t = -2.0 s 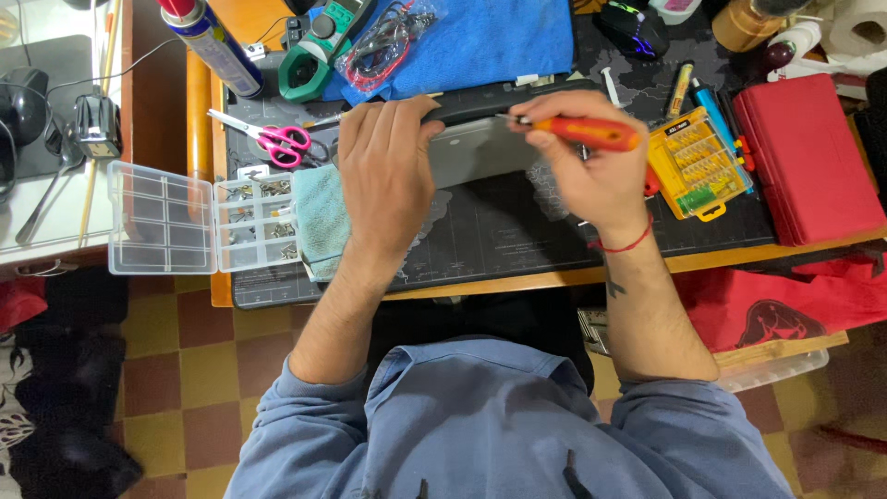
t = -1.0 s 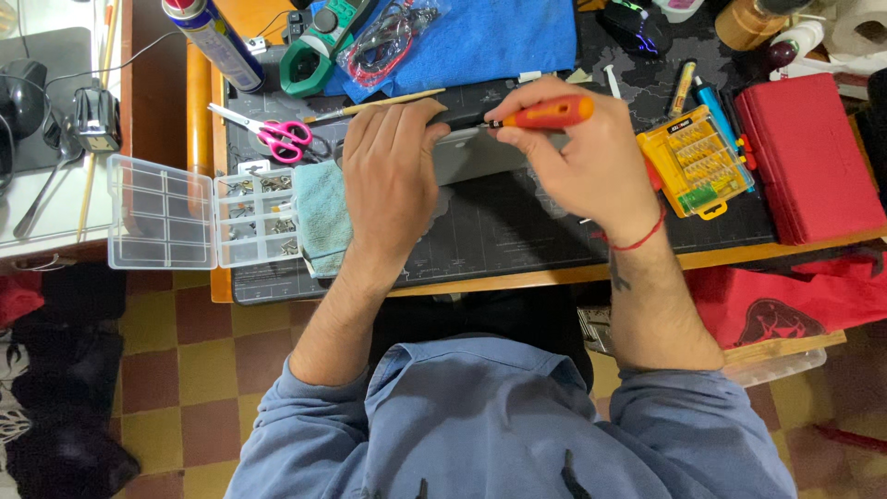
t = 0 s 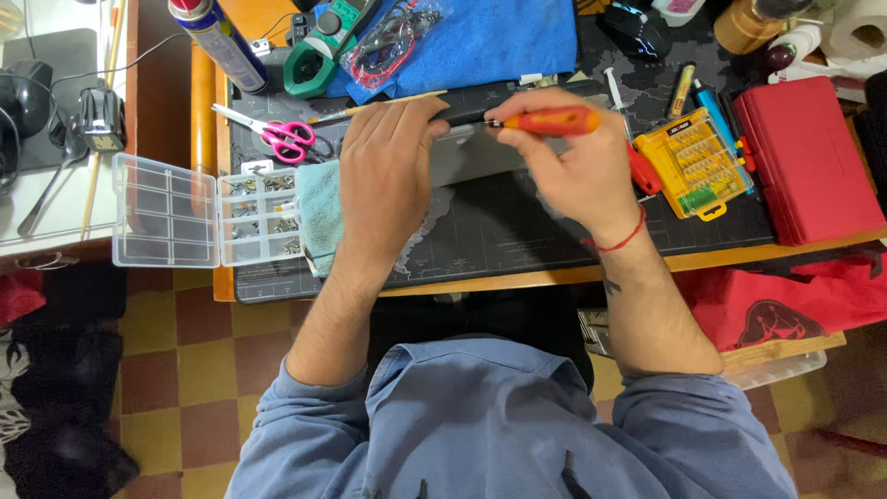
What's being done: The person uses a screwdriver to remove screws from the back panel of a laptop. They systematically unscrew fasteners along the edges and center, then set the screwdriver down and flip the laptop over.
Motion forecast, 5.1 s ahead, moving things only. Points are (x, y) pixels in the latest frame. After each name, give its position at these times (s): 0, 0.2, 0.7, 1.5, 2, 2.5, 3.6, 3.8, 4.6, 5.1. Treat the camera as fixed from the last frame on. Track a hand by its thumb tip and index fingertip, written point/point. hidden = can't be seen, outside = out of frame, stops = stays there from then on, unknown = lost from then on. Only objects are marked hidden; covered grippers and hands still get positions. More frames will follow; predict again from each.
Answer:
gray laptop: (464, 136) (464, 137) (448, 143) (451, 138) (446, 138) (448, 138) (450, 131) (450, 129) (447, 133) (446, 140)
orange-red screwdriver: (545, 121) (553, 123) (521, 122) (487, 155) (474, 161) (475, 165) (476, 183) (469, 195) (459, 149) (433, 59)
left hand: (443, 119)/(442, 110) (439, 123)/(444, 113) (404, 137)/(392, 104) (394, 139)/(405, 111) (392, 138)/(406, 111) (389, 135)/(408, 118) (391, 131)/(410, 113) (390, 129)/(408, 107) (391, 130)/(403, 114) (390, 134)/(402, 118)
right hand: (500, 127)/(500, 118) (501, 131)/(502, 122) (470, 131)/(472, 113) (431, 155)/(435, 147) (423, 152)/(421, 150) (427, 155)/(421, 155) (423, 164)/(419, 153) (427, 167)/(422, 161) (424, 138)/(410, 131) (424, 104)/(428, 117)

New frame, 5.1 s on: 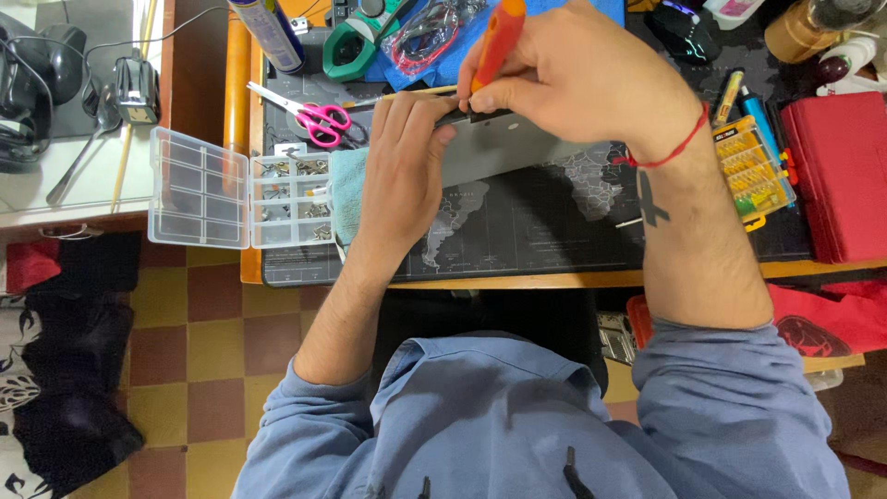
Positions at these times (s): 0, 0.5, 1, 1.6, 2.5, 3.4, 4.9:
orange-red screwdriver: (495, 50) (542, 139) (545, 178) (539, 190) (521, 218) (517, 175) (525, 167)
left hand: (446, 125)/(457, 109) (450, 133)/(460, 111) (452, 139)/(462, 118) (443, 146)/(458, 109) (455, 147)/(468, 121) (456, 140)/(469, 113) (456, 144)/(440, 100)
right hand: (481, 96)/(481, 109) (498, 144)/(487, 135) (495, 173)/(497, 157) (488, 176)/(497, 167) (479, 183)/(487, 179) (475, 156)/(486, 157) (467, 163)/(486, 153)

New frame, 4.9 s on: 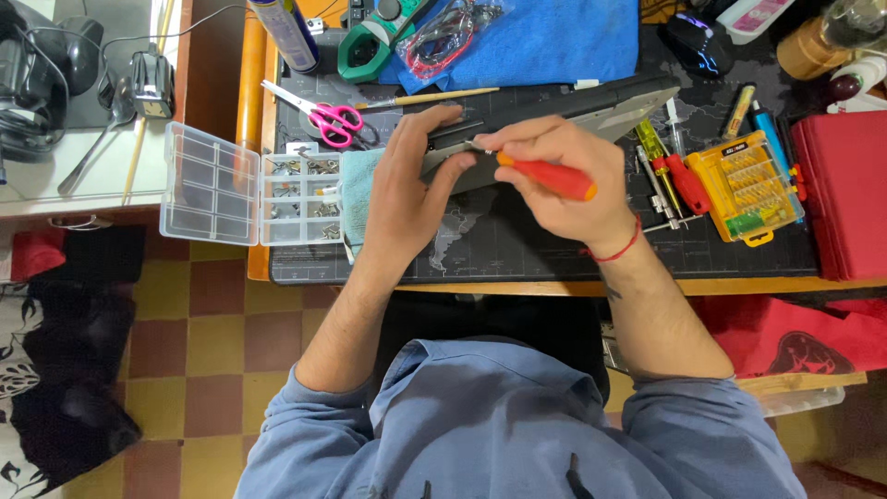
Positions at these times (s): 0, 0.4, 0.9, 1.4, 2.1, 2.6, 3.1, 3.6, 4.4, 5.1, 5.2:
gray laptop: (527, 139) (524, 143) (525, 141) (522, 148) (521, 149) (522, 146) (516, 137) (537, 136) (546, 144) (535, 151) (536, 150)
orange-red screwdriver: (541, 173) (518, 184) (493, 231) (496, 113) (536, 112) (525, 154) (663, 114) (729, 122) (696, 210) (673, 230) (666, 233)
left hand: (471, 149)/(457, 104) (469, 151)/(458, 108) (452, 146)/(462, 111) (468, 159)/(462, 132) (463, 166)/(438, 120) (461, 169)/(428, 114) (491, 148)/(487, 109) (587, 127)/(584, 96) (613, 148)/(624, 112) (612, 146)/(619, 122) (613, 142)/(619, 120)
right hand: (483, 167)/(501, 158) (466, 174)/(476, 165) (460, 180)/(456, 185) (462, 136)/(467, 136) (492, 128)/(503, 109) (476, 162)/(488, 147) (610, 112)/(636, 95) (695, 112)/(709, 102) (642, 187)/(661, 181) (630, 192)/(641, 189) (628, 195)/(637, 191)

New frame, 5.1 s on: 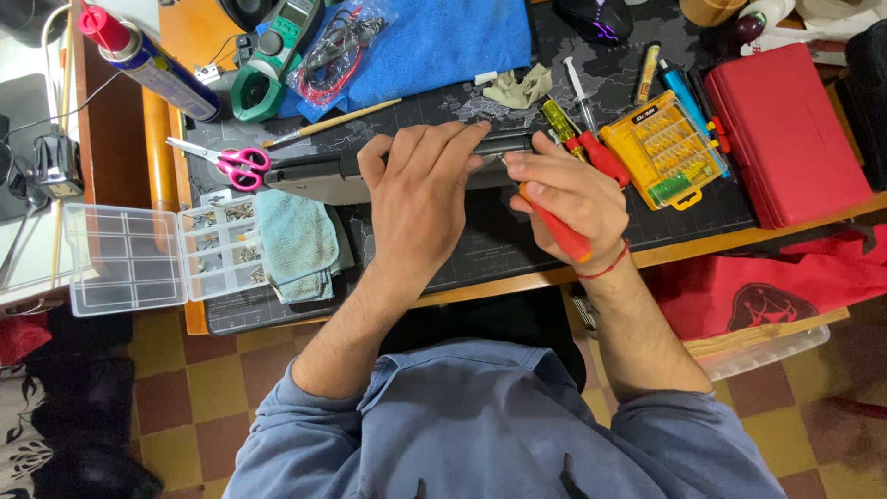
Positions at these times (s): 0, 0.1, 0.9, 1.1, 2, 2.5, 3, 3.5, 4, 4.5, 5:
gray laptop: (406, 169) (407, 168) (406, 166) (405, 169) (408, 168) (407, 168) (404, 168) (408, 164) (408, 159) (409, 147) (407, 146)
orange-red screwdriver: (552, 225) (547, 229) (556, 173) (562, 105) (572, 194) (528, 239) (569, 138) (618, 149) (552, 224) (538, 200) (545, 173)
left hand: (481, 150)/(482, 124) (481, 146)/(482, 123) (482, 139)/(483, 114) (474, 142)/(482, 120) (481, 146)/(487, 124) (479, 141)/(485, 123) (476, 147)/(485, 124) (475, 145)/(484, 119) (472, 135)/(483, 112) (464, 120)/(460, 84) (412, 129)/(430, 110)
right hand: (503, 194)/(513, 189) (503, 197)/(511, 192) (507, 160)/(523, 153) (513, 128)/(518, 126) (509, 182)/(528, 168) (495, 185)/(503, 192) (516, 148)/(528, 134) (566, 148)/(586, 132) (509, 213)/(530, 197) (506, 195)/(517, 178) (514, 172)/(518, 157)

